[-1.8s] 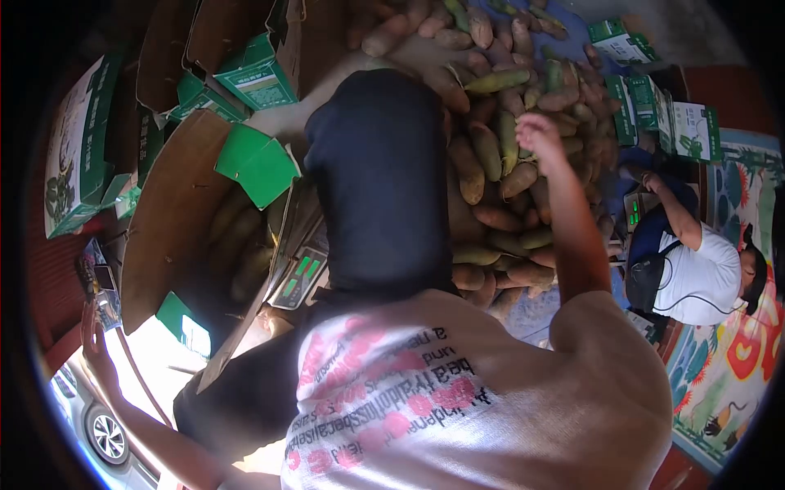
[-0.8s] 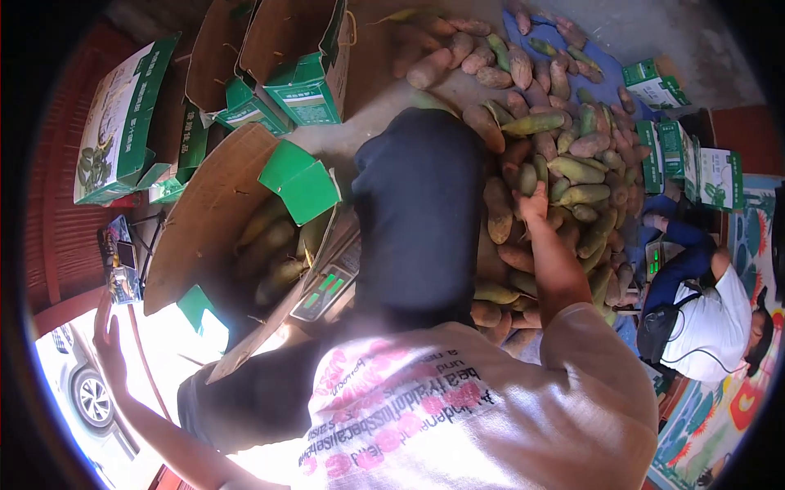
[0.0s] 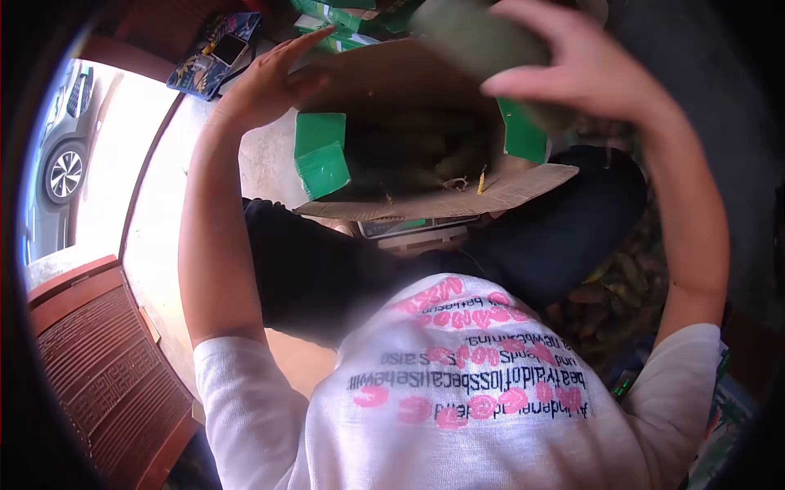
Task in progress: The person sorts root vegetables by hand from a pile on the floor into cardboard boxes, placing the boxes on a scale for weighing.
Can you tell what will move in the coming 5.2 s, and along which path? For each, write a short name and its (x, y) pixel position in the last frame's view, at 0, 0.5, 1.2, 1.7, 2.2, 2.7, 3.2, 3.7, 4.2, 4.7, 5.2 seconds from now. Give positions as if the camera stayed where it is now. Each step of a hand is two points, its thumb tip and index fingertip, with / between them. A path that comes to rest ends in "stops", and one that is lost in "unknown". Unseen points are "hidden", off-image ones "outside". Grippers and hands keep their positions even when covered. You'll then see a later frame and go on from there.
green cardboard box with open flaps: (423, 141) (423, 141) (423, 141) (423, 141) (408, 117) (234, 84) (181, 282) (237, 367) (304, 349) stops
green cardboard box with open flaps: (548, 37) (548, 37) (548, 37) (548, 37) (548, 37) (548, 37) (548, 37) (548, 37) (548, 37) (562, 29) (561, 36)
left hand: (323, 76)/(328, 30) (310, 76)/(315, 37) (325, 47)/(332, 14) (368, 68)/(384, 29) (350, 54)/(338, 45) (154, 84)/(150, 91) (143, 314)/(140, 310) (212, 410)/(209, 406) (150, 265)/(148, 248) (232, 134)/(244, 106) (303, 64)/(325, 38)
right hand: (513, 81)/(501, 28) (419, 137)/(394, 112) (596, 195)/(599, 151) (520, 191)/(507, 173) (497, 150)/(498, 155) (244, 63)/(250, 66) (199, 295)/(204, 294) (206, 323)/(205, 321) (597, 46)/(600, 36) (581, 49)/(578, 56) (599, 55)/(594, 50)

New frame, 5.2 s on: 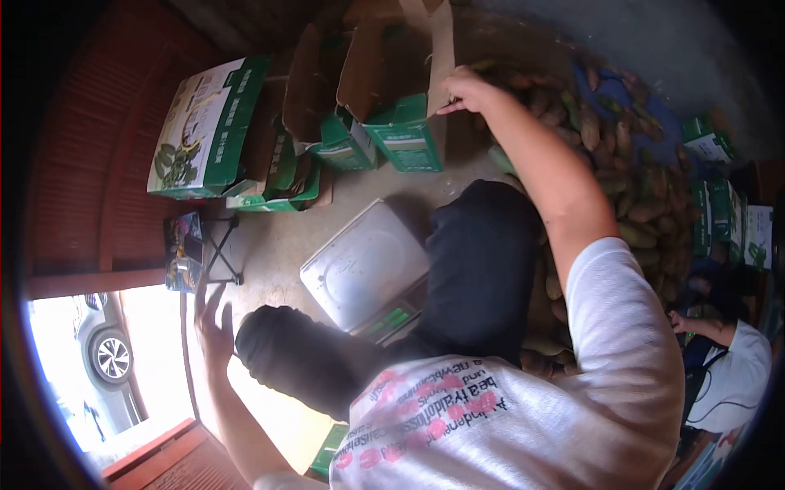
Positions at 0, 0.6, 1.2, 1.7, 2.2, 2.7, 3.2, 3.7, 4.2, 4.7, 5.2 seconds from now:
green cardboard box with open flaps: (399, 96) (362, 170) (327, 265) (329, 271) (315, 259) (304, 264) (332, 272) (337, 276) (349, 288) (323, 299) (325, 296)
pale greenish-brown root vegetable: hidden hidden hidden hidden hidden hidden hidden (598, 182) (288, 288) hidden hidden
left hand: (224, 305)/(223, 283) (269, 192)/(263, 175) (227, 285)/(231, 273) (226, 281)/(228, 269) (225, 280)/(228, 271) (234, 286)/(219, 269) (225, 283)/(222, 271) (244, 290)/(238, 268) (244, 289)/(241, 276) stops
right hand: (439, 86)/(435, 82) (398, 198)/(390, 189) (383, 339)/(348, 315) (400, 300)/(397, 295) (584, 192)/(590, 178) (546, 271)/(570, 265) (547, 273)/(573, 267) (596, 216)/(613, 187) (329, 294)/(310, 258) (363, 293)/(359, 283) (360, 291)/(358, 284)

